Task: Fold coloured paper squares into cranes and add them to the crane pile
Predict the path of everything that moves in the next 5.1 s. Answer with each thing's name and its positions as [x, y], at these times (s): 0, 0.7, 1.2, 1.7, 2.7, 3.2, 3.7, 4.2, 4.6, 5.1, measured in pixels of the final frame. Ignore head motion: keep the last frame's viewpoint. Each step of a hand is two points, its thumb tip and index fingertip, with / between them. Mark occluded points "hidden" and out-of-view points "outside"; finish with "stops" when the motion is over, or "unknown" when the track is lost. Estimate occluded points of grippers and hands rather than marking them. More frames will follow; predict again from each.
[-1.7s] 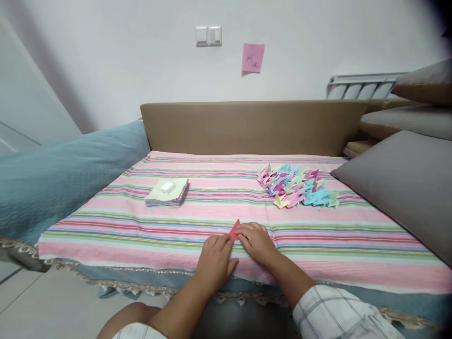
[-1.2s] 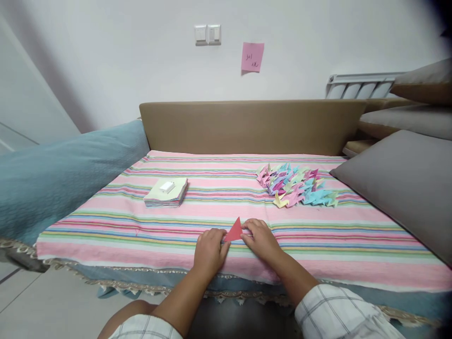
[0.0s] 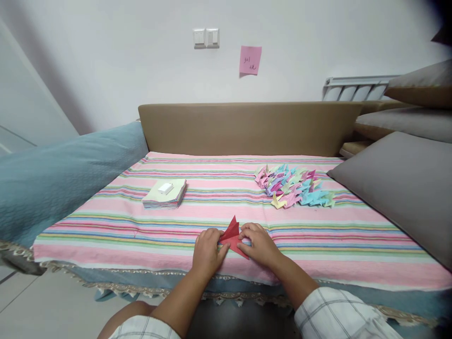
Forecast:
red paper square: [234, 236] [231, 234] [228, 229] [244, 219] [228, 240] [229, 243] [229, 237] [228, 228] [231, 226] [227, 227]
left hand: [227, 244]/[225, 235] [225, 240]/[225, 242] [221, 230]/[220, 227] [237, 244]/[234, 227] [212, 234]/[211, 232] [214, 241]/[218, 238] [208, 243]/[214, 237] [208, 233]/[203, 240] [227, 249]/[229, 234] [241, 271]/[236, 238]
right hand: [239, 245]/[239, 241] [237, 248]/[234, 232] [241, 232]/[237, 238] [240, 231]/[243, 234] [245, 228]/[245, 231] [245, 239]/[242, 235] [245, 254]/[241, 234] [247, 231]/[249, 238] [246, 230]/[253, 236] [246, 230]/[250, 230]

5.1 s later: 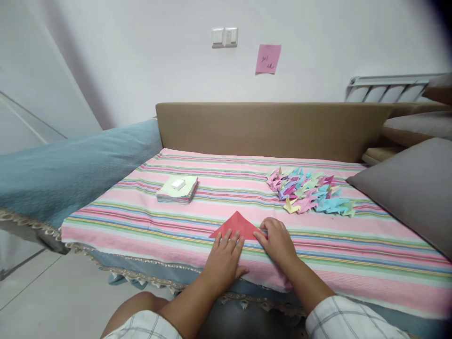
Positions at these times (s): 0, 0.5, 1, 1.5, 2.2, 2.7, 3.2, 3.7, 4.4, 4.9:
red paper square: [236, 227] [237, 227] [237, 226] [237, 228] [239, 227] [239, 228] [240, 229] [243, 228] [241, 238] [240, 235]
left hand: [249, 273]/[245, 239] [245, 267]/[245, 239] [245, 265]/[245, 238] [238, 264]/[235, 238] [234, 246]/[237, 240] [239, 249]/[242, 238] [222, 237]/[229, 235] [229, 246]/[232, 226] [224, 243]/[228, 245] [221, 242]/[219, 240]
right hand: [256, 232]/[260, 232] [254, 246]/[245, 240] [272, 236]/[264, 232] [254, 250]/[246, 242] [257, 243]/[256, 243] [258, 241]/[257, 234] [264, 246]/[260, 245] [257, 253]/[253, 238] [263, 247]/[257, 236] [263, 243]/[259, 238]

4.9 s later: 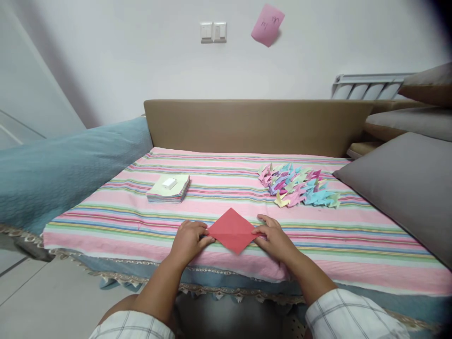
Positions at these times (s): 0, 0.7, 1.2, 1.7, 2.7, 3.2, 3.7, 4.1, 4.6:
red paper square: [232, 231] [232, 222] [232, 222] [231, 222] [232, 223] [236, 234] [238, 230] [239, 224] [230, 231]
left hand: [214, 238]/[211, 237] [214, 228]/[206, 233] [239, 255]/[239, 232] [241, 265]/[240, 234] [213, 235]/[212, 226] [215, 245]/[219, 245] [220, 240]/[220, 229] [223, 231]/[219, 222] [217, 231]/[219, 223]
right hand: [255, 237]/[252, 233] [251, 227]/[257, 233] [250, 227]/[257, 230] [245, 241]/[240, 235] [254, 233]/[252, 221] [252, 238]/[246, 232] [252, 231]/[245, 227] [255, 223]/[251, 218] [243, 237]/[235, 231]

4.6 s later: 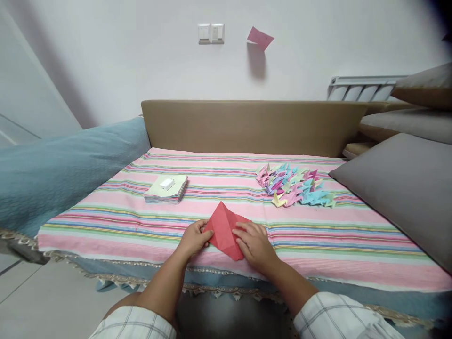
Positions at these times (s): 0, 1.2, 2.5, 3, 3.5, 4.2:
red paper square: [227, 231] [233, 226] [237, 229] [234, 232] [232, 233] [231, 237]
left hand: [215, 232]/[216, 223] [223, 241]/[222, 220] [231, 253]/[224, 229] [223, 241]/[223, 225] [224, 240]/[222, 219] [223, 241]/[221, 220]
right hand: [240, 237]/[233, 231] [233, 236]/[230, 225] [235, 241]/[229, 234] [234, 243]/[228, 237] [255, 216]/[248, 211] [246, 223]/[236, 215]

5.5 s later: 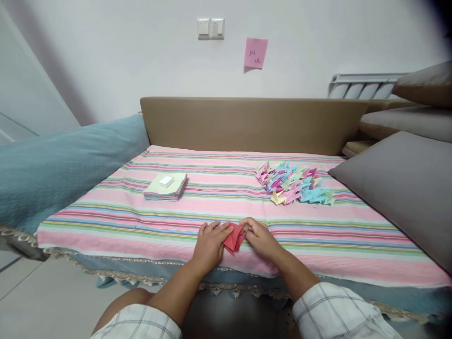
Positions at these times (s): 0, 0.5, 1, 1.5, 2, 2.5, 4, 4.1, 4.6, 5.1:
left hand: [221, 242]/[234, 229] [223, 244]/[237, 233] [228, 240]/[234, 232] [228, 243]/[230, 226] [225, 243]/[226, 231] [225, 249]/[224, 239] [228, 236]/[232, 234] stops
right hand: [247, 231]/[239, 226] [241, 231]/[238, 230] [241, 236]/[236, 233] [241, 235]/[233, 229] [238, 234]/[230, 226] [238, 254]/[234, 234] [250, 224]/[248, 222] [252, 225]/[248, 223] [248, 230]/[243, 230] [240, 233]/[236, 233]

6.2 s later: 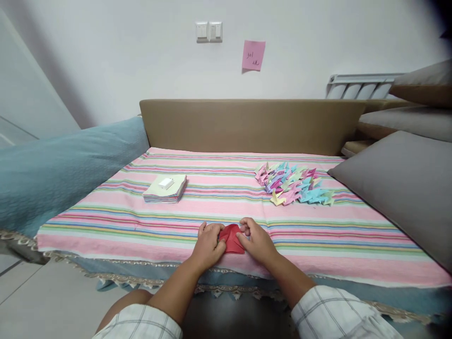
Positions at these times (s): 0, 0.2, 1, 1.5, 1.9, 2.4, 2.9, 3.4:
red paper square: [232, 238] [231, 241] [229, 243] [228, 241] [227, 242] [225, 241] [226, 244] [226, 245]
left hand: [222, 240]/[226, 232] [222, 238]/[226, 233] [220, 234]/[224, 229] [223, 227]/[221, 227] [225, 223]/[221, 229] [221, 225]/[220, 225] [225, 243]/[223, 221] [222, 237]/[223, 225]
right hand: [240, 234]/[238, 224] [239, 236]/[236, 229] [242, 235]/[233, 233] [236, 235]/[231, 231] [233, 235]/[228, 233] [230, 236]/[225, 233] [233, 237]/[229, 238] [232, 239]/[227, 236]

